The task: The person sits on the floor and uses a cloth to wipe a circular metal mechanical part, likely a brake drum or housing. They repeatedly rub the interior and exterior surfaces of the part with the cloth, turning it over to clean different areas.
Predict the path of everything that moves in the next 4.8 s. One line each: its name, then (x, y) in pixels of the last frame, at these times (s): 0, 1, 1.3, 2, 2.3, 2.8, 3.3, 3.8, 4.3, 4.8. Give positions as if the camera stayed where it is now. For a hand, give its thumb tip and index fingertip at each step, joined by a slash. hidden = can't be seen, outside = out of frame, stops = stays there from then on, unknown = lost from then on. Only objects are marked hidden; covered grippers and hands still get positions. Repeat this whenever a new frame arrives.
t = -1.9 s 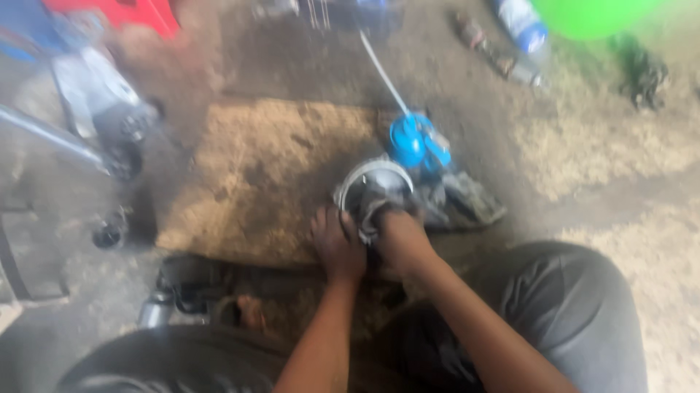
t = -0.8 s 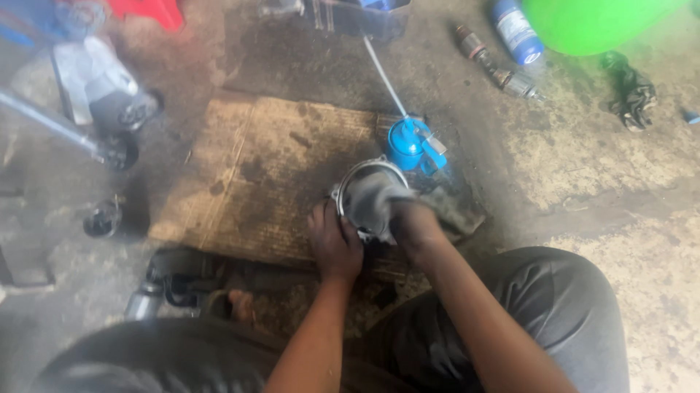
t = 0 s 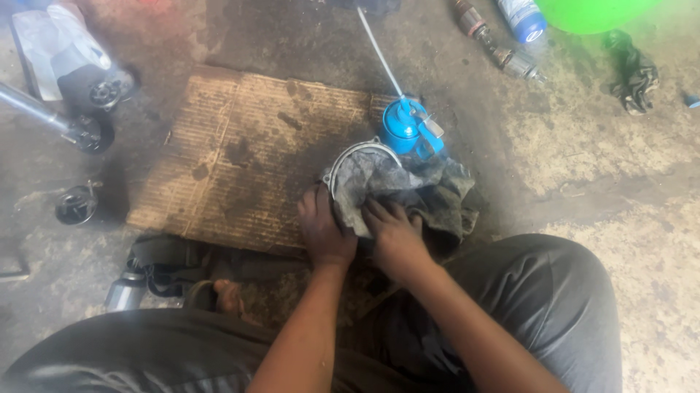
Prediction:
round silver metal cover: (364, 178) (363, 182) (362, 184) (360, 181) (359, 191) (362, 189) (360, 189) (358, 180) (347, 169) (363, 175)
grey stained cloth: (405, 196) (413, 198) (410, 200) (408, 198) (407, 208) (408, 209) (405, 206) (403, 208) (426, 168) (549, 155)
left hand: (349, 204)/(328, 181) (336, 204)/(324, 185) (333, 205)/(321, 185) (333, 204)/(320, 185) (329, 202)/(319, 185) (332, 202)/(321, 184) (332, 202)/(320, 184) (331, 200)/(319, 184) (340, 193)/(322, 176) (335, 193)/(320, 177)
right hand: (382, 245)/(364, 209) (379, 214)/(376, 205) (366, 213)/(364, 214) (371, 221)/(368, 219) (370, 227)/(359, 213) (368, 232)/(362, 223) (368, 229)/(358, 221) (378, 217)/(372, 215) (528, 161)/(480, 167) (641, 122)/(624, 115)

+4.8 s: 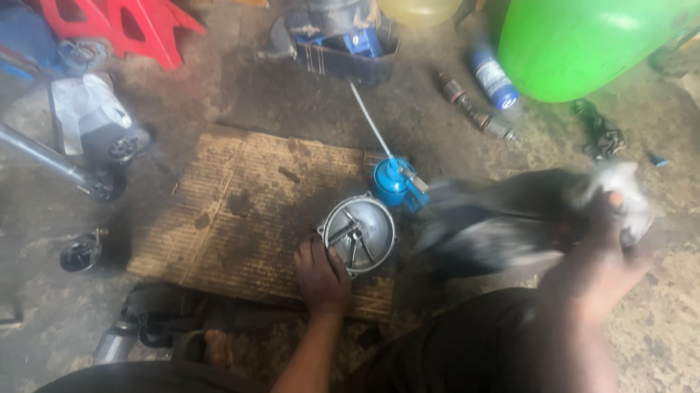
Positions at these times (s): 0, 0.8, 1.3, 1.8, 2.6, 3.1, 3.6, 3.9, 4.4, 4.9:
grey stained cloth: (525, 222) (443, 263) (436, 263) (424, 266) (438, 273) (436, 272) (429, 270) (433, 274) (436, 274) (418, 264)
right hand: (597, 198)/(584, 190) (373, 291)/(366, 262) (378, 278)/(370, 263) (370, 277)/(367, 264) (359, 271)/(352, 256) (367, 262)/(362, 250) (363, 287)/(353, 277) (367, 286)/(356, 278) (352, 278)/(356, 277) (422, 234)/(413, 229)

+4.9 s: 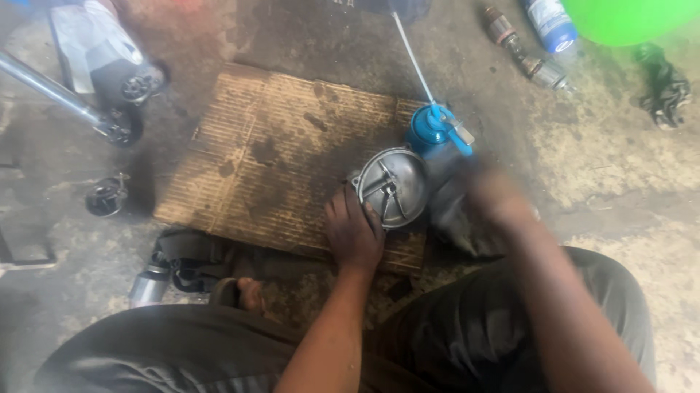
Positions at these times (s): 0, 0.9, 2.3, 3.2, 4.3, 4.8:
round silver metal cover: (393, 189) (380, 156) (405, 54) (387, 62) (394, 70) (448, 72)
grey stained cloth: (465, 207) (530, 142) (530, 142) (530, 142) (509, 183) (510, 154)
thin metal pick: hidden hidden (471, 156) (441, 163) hidden hidden
left hand: (370, 206)/(352, 179) (354, 156)/(346, 162) (412, 117)/(415, 106) (377, 110)/(394, 102) (397, 122)/(395, 118) (427, 129)/(421, 112)
right hand: (461, 179)/(450, 173) (442, 203)/(435, 199) (480, 144)/(465, 151) (447, 168)/(446, 160) (501, 168)/(532, 134) (538, 117)/(549, 120)

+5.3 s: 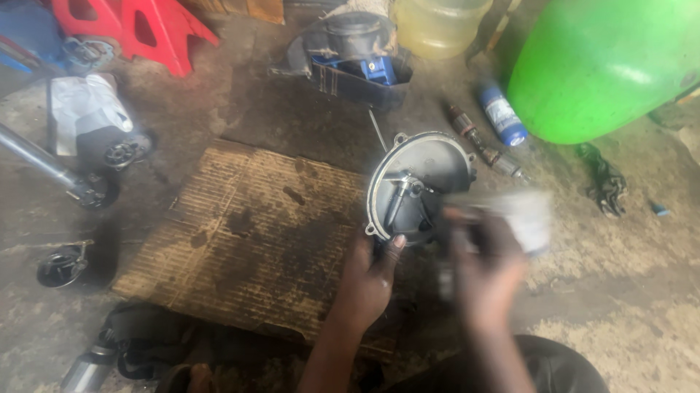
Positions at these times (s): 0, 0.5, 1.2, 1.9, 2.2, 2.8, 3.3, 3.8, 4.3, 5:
round silver metal cover: (418, 188) (413, 183) (405, 196) (422, 203) (410, 194) (405, 188) (395, 204) (385, 195) (375, 192) (366, 189)
grey stained cloth: (503, 231) (508, 231) (424, 222) (428, 235) (431, 239) (407, 220) (397, 223) (396, 224) (381, 218) (409, 242)
left hand: (401, 237)/(393, 217) (400, 238)/(386, 210) (388, 245)/(373, 206) (398, 251)/(382, 222) (398, 244)/(378, 214) (359, 223)/(375, 217) (395, 248)/(368, 230) (372, 239)/(362, 224) (378, 236)/(348, 213) (371, 233)/(341, 223)
right hand: (459, 221)/(461, 213) (491, 222)/(484, 217) (411, 258)/(398, 245) (419, 251)/(412, 239) (438, 225)/(442, 201) (374, 251)/(387, 231) (381, 243)/(394, 219) (366, 243)/(373, 223) (371, 237)/(378, 221) (428, 220)/(430, 206)

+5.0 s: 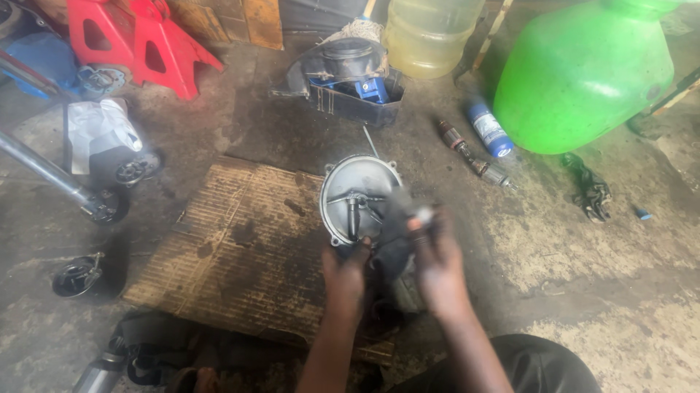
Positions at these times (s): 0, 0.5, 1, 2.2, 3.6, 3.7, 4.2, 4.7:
round silver metal cover: (361, 201) (391, 212) (384, 203) (369, 209) (403, 212) (407, 213) stops
grey stained cloth: (399, 246) (412, 211) (399, 230) (389, 264) (404, 273) (406, 273) (409, 269) (412, 275)
left hand: (367, 241)/(339, 233) (365, 249)/(355, 239) (359, 246)/(349, 214) (346, 250)/(323, 232) (374, 249)/(364, 222) (376, 250)/(366, 222) (386, 250)/(378, 232) (384, 249)/(376, 235)
right hand: (416, 225)/(418, 213) (403, 232)/(408, 214) (378, 265)/(381, 248) (401, 243)/(401, 227) (410, 224)/(409, 219) (413, 222)/(414, 216) (406, 223)/(422, 217) (429, 222)/(430, 213)

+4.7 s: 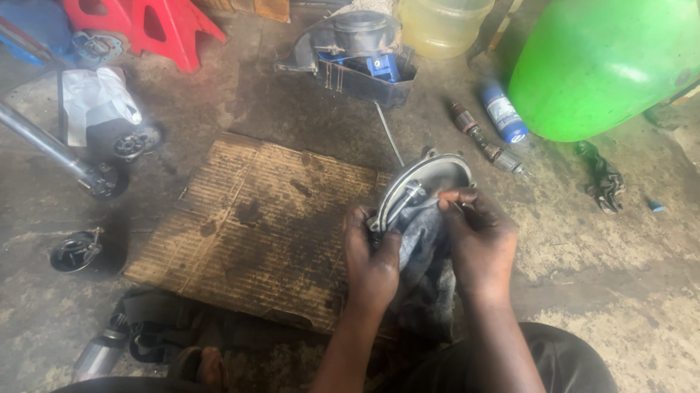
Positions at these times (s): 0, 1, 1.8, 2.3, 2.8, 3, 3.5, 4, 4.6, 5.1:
round silver metal cover: (425, 194) (418, 191) (374, 179) (352, 182) (357, 185) (372, 182) (428, 192) (423, 188) (433, 193) (418, 208)
grey stained cloth: (424, 262) (421, 270) (428, 290) (446, 301) (440, 277) (438, 270) (423, 274) (425, 264) (435, 268) (424, 279)
thin metal pick: (464, 204) hidden hidden hidden hidden (462, 209) (438, 205) (427, 203) (447, 201) hidden
left hand: (395, 234)/(387, 219) (394, 228)/(382, 215) (356, 217)/(323, 204) (341, 220)/(303, 209) (347, 222)/(326, 207) (360, 219)/(335, 202) (407, 231)/(394, 218) (411, 224)/(397, 217) (422, 236)/(402, 214) (406, 242)/(399, 231)
right hand: (444, 206)/(446, 197) (440, 209)/(439, 200) (470, 227)/(474, 211) (449, 250)/(456, 231) (467, 233)/(468, 227) (450, 213)/(453, 211) (429, 206)/(436, 198) (417, 213)/(429, 194) (439, 204)/(447, 199) (419, 221)/(415, 206)

